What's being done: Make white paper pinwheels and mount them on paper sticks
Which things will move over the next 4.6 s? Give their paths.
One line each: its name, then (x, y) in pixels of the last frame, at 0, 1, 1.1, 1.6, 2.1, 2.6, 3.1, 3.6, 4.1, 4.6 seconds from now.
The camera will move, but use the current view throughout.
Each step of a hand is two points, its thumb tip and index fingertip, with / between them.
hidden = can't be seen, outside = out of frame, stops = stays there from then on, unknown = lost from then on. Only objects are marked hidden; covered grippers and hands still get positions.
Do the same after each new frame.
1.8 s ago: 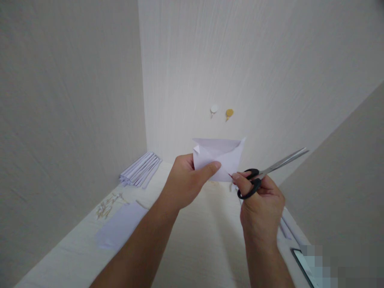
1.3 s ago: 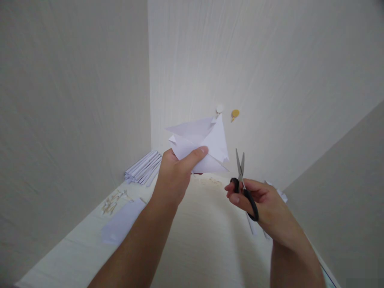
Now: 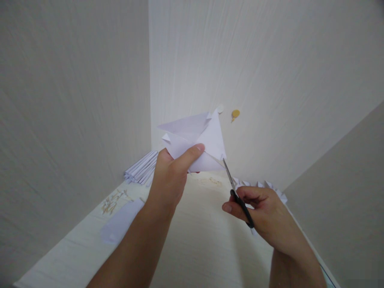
white slit paper square: (196, 145) (229, 197) (229, 194) (224, 169) (202, 154) (203, 154) (203, 154) (203, 153) (205, 156) (225, 198)
black-handled scissors: (235, 190) (278, 182) (279, 181) (284, 176) (248, 197) (245, 197) (243, 196) (244, 199) (256, 186) (281, 180)
left hand: (206, 143)/(202, 141) (228, 195)/(226, 205) (228, 188)/(226, 192) (232, 167)/(229, 162) (210, 149)/(206, 141) (210, 150)/(207, 145) (209, 150)/(206, 145) (210, 150)/(205, 148) (213, 156)/(208, 154) (221, 197)/(227, 203)
right hand: (219, 205)/(237, 215) (245, 190)/(250, 193) (247, 187)/(251, 190) (244, 178)/(249, 181) (232, 216)/(240, 218) (230, 212)/(246, 223) (229, 213)/(250, 224) (229, 213)/(254, 224) (240, 198)/(247, 202) (245, 190)/(250, 187)

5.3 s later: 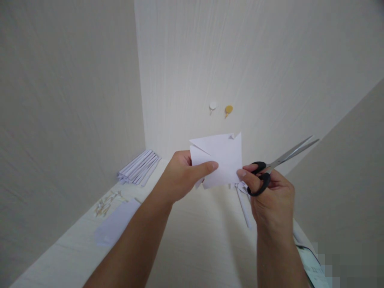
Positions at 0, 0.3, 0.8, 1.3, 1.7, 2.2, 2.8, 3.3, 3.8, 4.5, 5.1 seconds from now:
white slit paper square: (217, 162) (214, 162) (194, 148) (195, 147) (195, 148) (195, 147) (196, 157) (171, 254) hidden outside outside
black-handled scissors: (269, 168) (261, 167) (245, 188) (237, 188) (236, 189) (236, 189) (245, 185) (236, 223) hidden outside outside
left hand: (221, 164)/(219, 163) (220, 161)/(216, 157) (202, 147)/(199, 143) (202, 147)/(199, 142) (201, 147)/(198, 143) (201, 147)/(198, 145) (197, 160)/(194, 159) (168, 261)/(165, 241) unknown
right hand: (238, 170)/(242, 169) (232, 171)/(236, 171) (230, 201)/(228, 200) (224, 205)/(228, 210) (223, 203)/(232, 212) (223, 205)/(246, 216) (236, 198)/(233, 200) (218, 245)/(218, 235) unknown

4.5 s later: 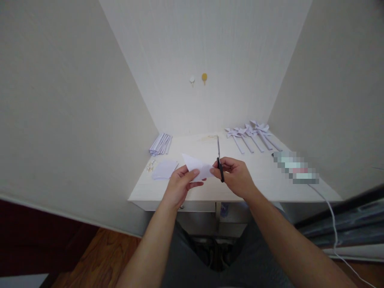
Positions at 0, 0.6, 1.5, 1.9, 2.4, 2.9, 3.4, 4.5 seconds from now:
white slit paper square: (197, 168) (196, 166) (214, 168) (213, 161) (207, 164) (200, 158) (182, 152) (184, 154)
black-handled scissors: (220, 160) (218, 177) (219, 190) (226, 176) (226, 156) (223, 153) (216, 182) (210, 190)
left hand: (201, 170)/(201, 167) (201, 169)/(200, 166) (217, 169)/(217, 169) (217, 164)/(215, 162) (208, 172)/(206, 170) (200, 160)/(200, 157) (181, 153)/(180, 148) (186, 158)/(183, 150)
right hand: (206, 173)/(213, 170) (210, 185)/(212, 188) (215, 192)/(210, 192) (223, 181)/(224, 183) (212, 169)/(219, 166) (203, 162)/(215, 162) (207, 194)/(216, 194) (203, 204)/(218, 206)

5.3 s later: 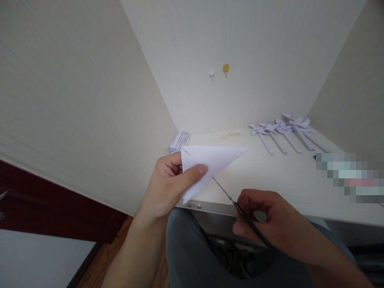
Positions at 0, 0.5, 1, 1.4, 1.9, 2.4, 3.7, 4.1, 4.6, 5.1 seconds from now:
white slit paper square: (208, 165) (210, 170) (211, 171) (211, 170) (212, 171) (212, 173) (211, 173) (211, 173) (205, 164) (205, 166)
black-handled scissors: (235, 205) (237, 210) (237, 211) (238, 212) (238, 211) (238, 213) (238, 213) (238, 213) (243, 192) (240, 161)
left hand: (209, 166)/(207, 166) (212, 175)/(210, 172) (213, 176)/(212, 173) (213, 177)/(212, 174) (213, 177)/(211, 175) (215, 180)/(214, 179) (213, 182)/(213, 179) (212, 183)/(213, 181) (210, 169)/(205, 169) (208, 166)/(206, 167)
right hand: (229, 227)/(244, 226) (230, 233)/(250, 230) (232, 236)/(251, 233) (232, 237)/(252, 232) (233, 239)/(253, 233) (236, 238)/(257, 233) (237, 239)/(258, 234) (236, 237)/(259, 233) (237, 204)/(249, 206) (238, 163)/(240, 161)

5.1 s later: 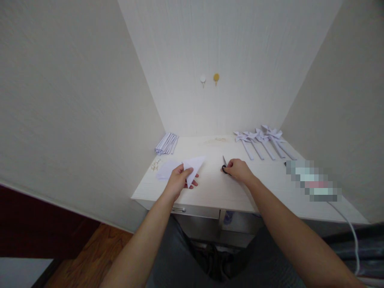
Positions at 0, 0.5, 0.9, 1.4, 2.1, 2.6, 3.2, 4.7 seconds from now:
white slit paper square: (193, 168) (203, 155) (204, 153) (201, 153) (188, 150) (146, 163) (141, 167) (215, 131)
left hand: (195, 169)/(193, 169) (203, 160)/(203, 155) (202, 159)/(204, 154) (202, 154)/(201, 154) (185, 152)/(186, 152) (143, 165)/(145, 166) (138, 168)/(141, 168) (214, 116)/(215, 118)
right hand: (223, 167)/(225, 165) (210, 150)/(212, 148) (210, 153)/(213, 152) (208, 154)/(211, 153) (204, 144)/(205, 142) (160, 159)/(162, 156) (155, 151)/(158, 149) (220, 123)/(223, 123)

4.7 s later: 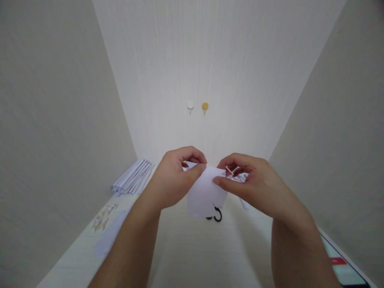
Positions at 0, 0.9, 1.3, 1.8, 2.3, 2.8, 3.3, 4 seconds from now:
white slit paper square: (206, 190) (207, 176) (210, 176) (208, 178) (209, 185) (209, 186) (208, 186) (209, 191)
small wooden pin stick: (231, 171) hidden hidden (231, 148) (223, 152) (219, 156) (221, 160) (222, 155)
left hand: (205, 164)/(206, 167) (205, 153)/(202, 152) (212, 160)/(215, 160) (209, 153)/(209, 153) (216, 155)/(211, 155) (220, 156)/(217, 159) (216, 160)/(216, 162) (215, 157)/(210, 158)
right hand: (214, 177)/(217, 175) (224, 158)/(223, 159) (218, 160)/(219, 164) (231, 147)/(227, 143) (224, 152)/(224, 150) (220, 157)/(218, 157) (220, 161)/(217, 161) (223, 154)/(221, 156)

